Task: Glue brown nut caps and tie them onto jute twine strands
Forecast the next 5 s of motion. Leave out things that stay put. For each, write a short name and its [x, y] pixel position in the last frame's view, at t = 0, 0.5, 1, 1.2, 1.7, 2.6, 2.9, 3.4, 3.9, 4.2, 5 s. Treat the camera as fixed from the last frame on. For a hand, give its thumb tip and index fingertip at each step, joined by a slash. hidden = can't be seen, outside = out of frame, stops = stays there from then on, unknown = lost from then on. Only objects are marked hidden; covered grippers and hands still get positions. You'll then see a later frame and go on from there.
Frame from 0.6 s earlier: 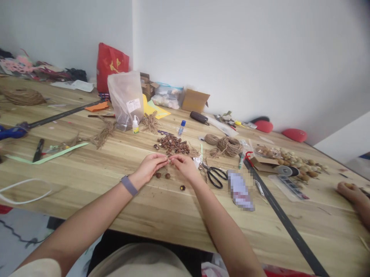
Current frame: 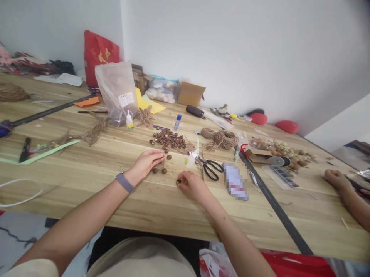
brown nut cap: [179, 182] [172, 161] [167, 155] [165, 156] hidden hidden hidden hidden hidden hidden hidden
right hand: [180, 184]/[178, 181] [174, 165]/[171, 161] [167, 160]/[165, 156] [166, 159]/[162, 157] [166, 158]/[161, 156] [166, 158]/[162, 153] [166, 156]/[160, 153] [165, 156]/[160, 153] [165, 155]/[160, 152] [165, 155]/[160, 152] [163, 159]/[163, 154]

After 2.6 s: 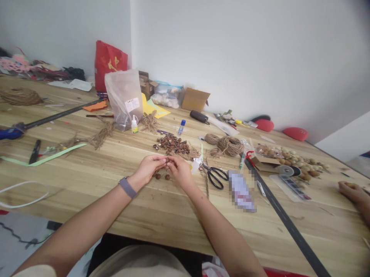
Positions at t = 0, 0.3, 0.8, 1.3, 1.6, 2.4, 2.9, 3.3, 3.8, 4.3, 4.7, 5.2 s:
left hand: [169, 161]/[168, 159] [168, 161]/[168, 158] [169, 161]/[168, 159] [168, 160]/[167, 157] [169, 160]/[167, 157] [169, 162]/[170, 159] [158, 156]/[159, 159] [161, 159]/[160, 166] [164, 158]/[167, 157] [166, 162]/[170, 159] stops

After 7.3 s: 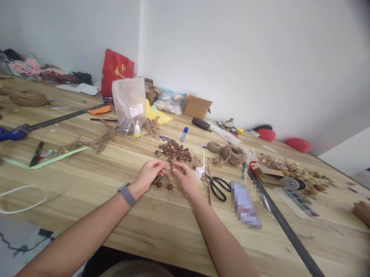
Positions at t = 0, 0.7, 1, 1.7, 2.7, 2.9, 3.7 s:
jute twine strands with nut caps attached: [165, 175] [164, 174] [163, 174] [166, 174] [163, 171] [163, 171] [156, 168]
left hand: [168, 164]/[167, 165] [160, 163]/[160, 168] [165, 164]/[166, 168] [161, 165]/[160, 170] [159, 167]/[156, 172] [158, 167]/[156, 173] [169, 175]/[169, 175]
right hand: [172, 170]/[173, 164] [173, 169]/[173, 164] [173, 169]/[174, 164] [174, 167]/[171, 164] [169, 166]/[165, 164] stops

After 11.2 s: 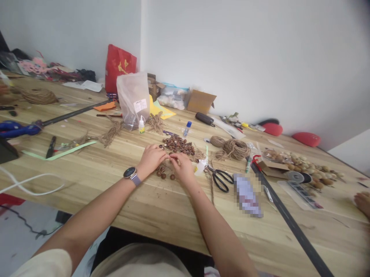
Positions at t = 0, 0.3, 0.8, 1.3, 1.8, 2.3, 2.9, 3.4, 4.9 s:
jute twine strands with nut caps attached: [166, 167] [167, 166] [166, 166] [169, 166] [169, 166] [174, 167] [180, 164] stops
left hand: [168, 156]/[164, 159] [168, 157]/[164, 160] [166, 152]/[165, 155] [170, 164]/[169, 165] [166, 161]/[164, 163] [168, 158]/[169, 160] [170, 160]/[169, 164] [170, 162]/[168, 165] [172, 165]/[168, 169]
right hand: [171, 158]/[168, 158] [172, 160]/[169, 161] [181, 153]/[177, 157] [177, 159]/[175, 160] [176, 160]/[175, 163] [247, 178]/[242, 175] [262, 187]/[259, 183] [251, 188]/[248, 185] [251, 195]/[261, 188]

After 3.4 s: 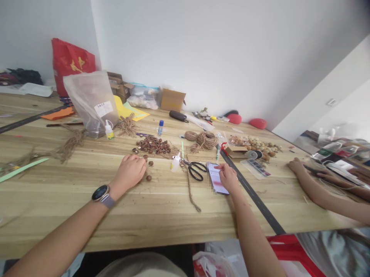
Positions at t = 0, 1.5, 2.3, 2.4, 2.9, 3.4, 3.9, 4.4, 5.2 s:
small white glue bottle: [176, 162] [176, 162] [176, 162] [176, 162] [176, 162] [169, 156] [159, 154] stops
left hand: [145, 164]/[144, 168] [147, 167]/[143, 172] [151, 173]/[146, 174] [151, 173]/[148, 174] [151, 177]/[147, 179] [150, 181]/[147, 181] [142, 180]/[145, 172] [140, 170]/[144, 168] [144, 168]/[148, 169]
right hand: [221, 172]/[218, 170] [221, 178]/[228, 170] [220, 190]/[218, 184] [221, 189]/[218, 184] [178, 177]/[182, 177] [165, 161]/[168, 159] [158, 159]/[159, 154] [149, 170]/[148, 172] [185, 166]/[181, 167]

